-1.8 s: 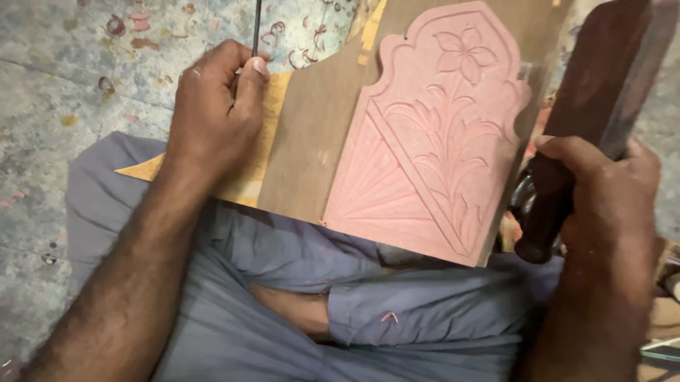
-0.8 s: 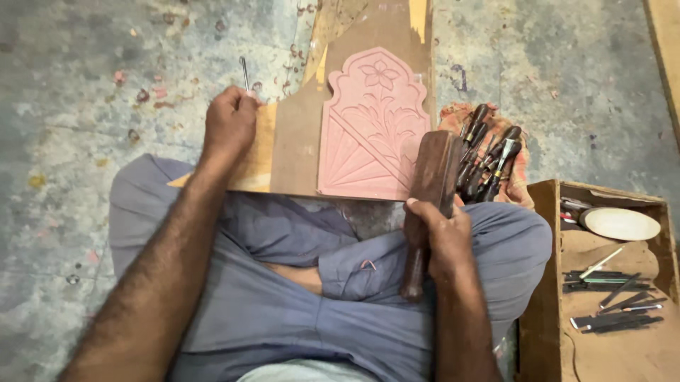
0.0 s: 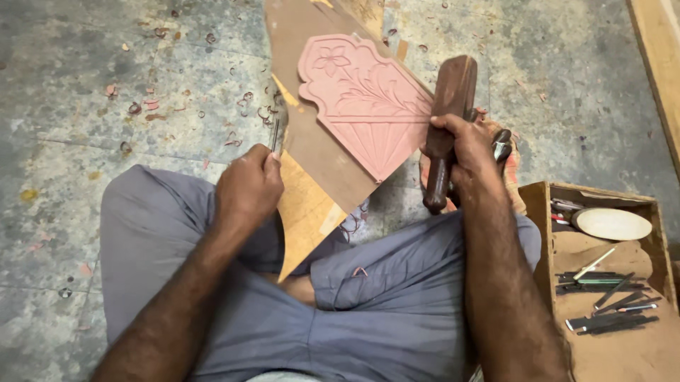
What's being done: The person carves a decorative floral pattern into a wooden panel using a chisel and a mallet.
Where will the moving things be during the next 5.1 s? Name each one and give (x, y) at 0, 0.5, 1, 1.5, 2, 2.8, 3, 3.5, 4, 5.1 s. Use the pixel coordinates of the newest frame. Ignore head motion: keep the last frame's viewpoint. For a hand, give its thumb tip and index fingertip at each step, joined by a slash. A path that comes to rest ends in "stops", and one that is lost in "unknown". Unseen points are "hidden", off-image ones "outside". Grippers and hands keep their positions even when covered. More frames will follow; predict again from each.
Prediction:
pink carved panel on plywood backing: (359, 106) (323, 111) (290, 125) (249, 152) (210, 151) stops
dark wooden mallet: (448, 125) (418, 116) (392, 117) (363, 134) (399, 89) (401, 46) (403, 44) (407, 38) (401, 38) (396, 45)
thin steel chisel without handle: (276, 138) (213, 90) (176, 114) (144, 178) (206, 136) (308, 67) (308, 68) (314, 67) (313, 72) (316, 80)
left hand: (276, 157)/(270, 163) (217, 93)/(225, 101) (183, 117)/(193, 125) (143, 192)/(151, 203) (269, 106)/(258, 127) (309, 83)/(314, 71) (312, 85)/(318, 72) (315, 88)/(318, 82) (316, 89)/(319, 89) (318, 97)/(320, 100)
right hand: (437, 118)/(440, 119) (405, 118)/(407, 120) (378, 125)/(383, 127) (353, 145)/(357, 138) (386, 111)/(394, 97) (396, 76)/(403, 34) (399, 75)/(404, 31) (408, 64)/(408, 17) (389, 54)/(392, 23) (413, 67)/(399, 29)

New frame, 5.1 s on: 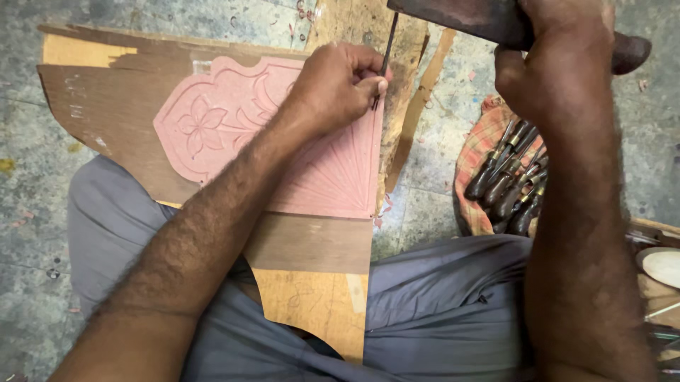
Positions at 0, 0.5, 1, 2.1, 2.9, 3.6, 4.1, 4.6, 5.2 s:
dark wooden mallet: (499, 21) (499, 29) (494, 37) (489, 43) (497, 46) (485, 56) (479, 59) (489, 58) (488, 68)
thin steel chisel without handle: (387, 58) (386, 65) (386, 73) (383, 91) (385, 95) (384, 105) (384, 111) stops
left hand: (385, 80)/(387, 83) (384, 86)/(386, 91) (382, 95)/(387, 96) (379, 110)/(386, 111) (381, 115)/(385, 120) (382, 124)/(387, 125) (382, 132)/(386, 134) (382, 132)/(385, 135) (382, 133)/(382, 140)
right hand: (514, 52)/(510, 1) (514, 63)/(501, 3) (508, 64)/(497, 16) (491, 76)/(493, 11) (477, 73)/(506, 2) (490, 88)/(487, 29) (479, 91)/(484, 34) (493, 92)/(498, 37) (488, 101)/(497, 42)

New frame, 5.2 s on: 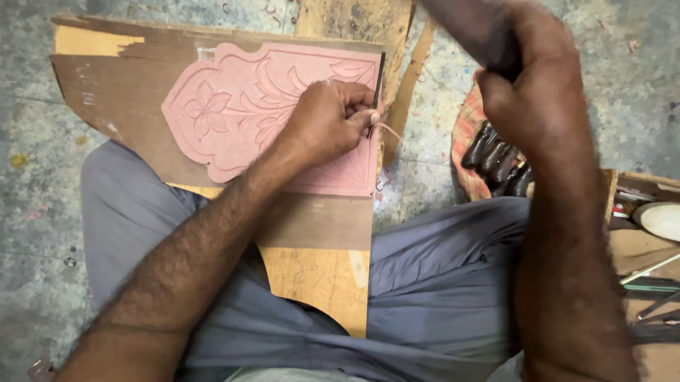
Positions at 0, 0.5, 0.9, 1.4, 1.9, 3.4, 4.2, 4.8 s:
dark wooden mallet: (489, 37) (486, 43) (480, 61) (485, 64) (482, 73) (480, 80) (471, 80) (473, 97)
thin steel chisel without handle: (377, 93) (377, 99) (376, 108) (378, 112) (376, 119) (380, 130) (377, 135) (379, 145)
left hand: (374, 115)/(374, 123) (374, 120)/(374, 128) (375, 127)/(377, 134) (378, 130)/(377, 139) (376, 135)/(375, 144) (379, 149)/(378, 152) (376, 154)/(376, 157) (378, 158)/(380, 160)
right hand: (488, 74)/(499, 6) (477, 84)/(493, 18) (494, 82)/(479, 32) (498, 90)/(480, 43) (487, 94)/(477, 51) (479, 109)/(477, 53) (469, 110)/(472, 63) (489, 120)/(463, 74)

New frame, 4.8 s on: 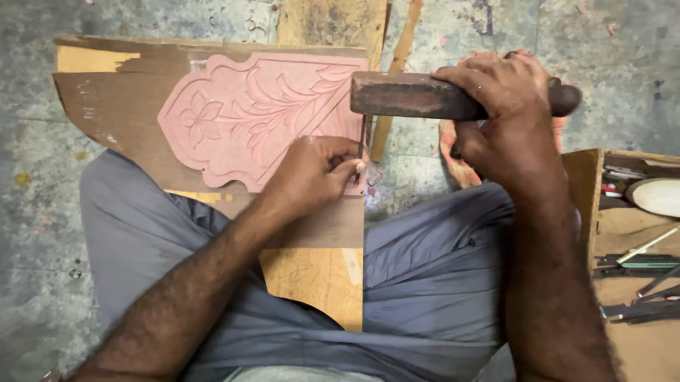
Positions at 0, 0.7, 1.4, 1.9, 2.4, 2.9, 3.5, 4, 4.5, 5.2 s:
dark wooden mallet: (452, 97) (460, 73) (435, 91) (463, 82) (476, 116) (467, 122) (470, 145) stops
thin steel chisel without handle: (361, 146) (355, 128) (358, 146) (374, 198) (304, 223) (231, 249) (265, 281) (427, 166) hidden hidden
left hand: (361, 160)/(363, 162) (357, 148)/(361, 150) (360, 160)/(361, 163) (368, 216)/(368, 205) (379, 280)/(382, 264) (243, 272)/(253, 272) (263, 305)/(258, 306) (421, 194)/(401, 203) (447, 143)/(440, 132) (467, 192)/(462, 168)
right hand: (471, 117)/(440, 72) (471, 100)/(473, 46) (456, 115)/(432, 73) (465, 113)/(473, 64) (463, 98)/(478, 92) (449, 104)/(476, 93) (559, 117)/(551, 116) (478, 118)/(479, 116) (461, 137)/(469, 137) (522, 100)/(527, 109)

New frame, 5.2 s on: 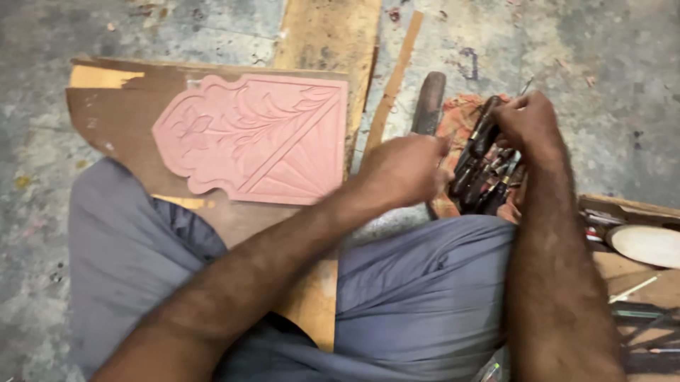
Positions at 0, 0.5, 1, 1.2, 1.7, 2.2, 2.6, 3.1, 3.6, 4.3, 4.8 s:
pink carved panel on plywood backing: (251, 140) (251, 140) (281, 117) (278, 114) (267, 130) (265, 145) (272, 140) stops
wooden-handled gouge with brass ferrule: (514, 117) (513, 114) (415, 179) (382, 195) (383, 206) (378, 214) (369, 216) (373, 220) (378, 223) (371, 212) (377, 217)
left hand: (441, 178)/(438, 159) (318, 191)/(324, 124) (358, 169)/(338, 101) (347, 165)/(339, 106) (236, 80)/(196, 75) (264, 109)/(241, 69) (365, 187)/(341, 91) (365, 190)/(340, 94) (367, 190)/(341, 94) (361, 177)/(339, 93) (363, 184)/(339, 95)
right hand: (497, 109)/(503, 119) (516, 112)/(516, 97) (412, 180)/(422, 156) (376, 209)/(389, 182) (378, 215)/(389, 192) (372, 229)/(384, 204) (367, 230)/(376, 208) (374, 235)/(380, 215) (381, 238)/(384, 219) (371, 226)/(375, 207) (377, 231)/(381, 212)

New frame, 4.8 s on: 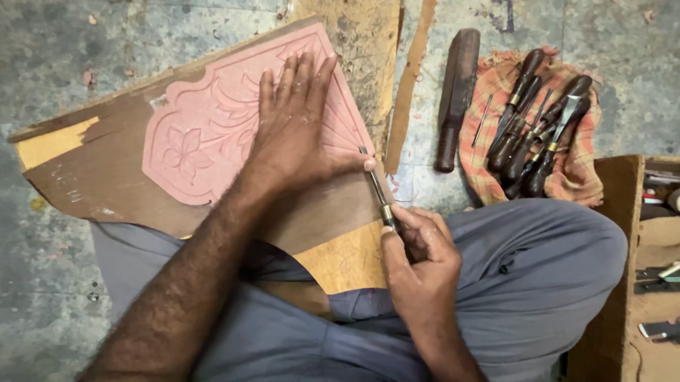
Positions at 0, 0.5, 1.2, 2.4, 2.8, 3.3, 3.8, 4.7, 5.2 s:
wooden-handled gouge with brass ferrule: (387, 214) (373, 194) (374, 187) (387, 210) (381, 199) (383, 201) (384, 196) (384, 195) (366, 172)
left hand: (368, 172)/(325, 58) (364, 156)/(322, 53) (359, 148)/(319, 52) (369, 169)/(327, 32) (364, 162)/(316, 25) (362, 161)/(311, 23) (362, 154)/(312, 21) (361, 156)/(310, 22) (351, 134)/(300, 16)
right hand: (388, 232)/(391, 208) (375, 212)/(378, 190) (376, 201)/(381, 179) (390, 226)/(393, 204) (383, 212)/(386, 191) (386, 218)/(389, 196) (385, 210)/(387, 188) (387, 211)/(388, 190) (368, 188)/(371, 167)

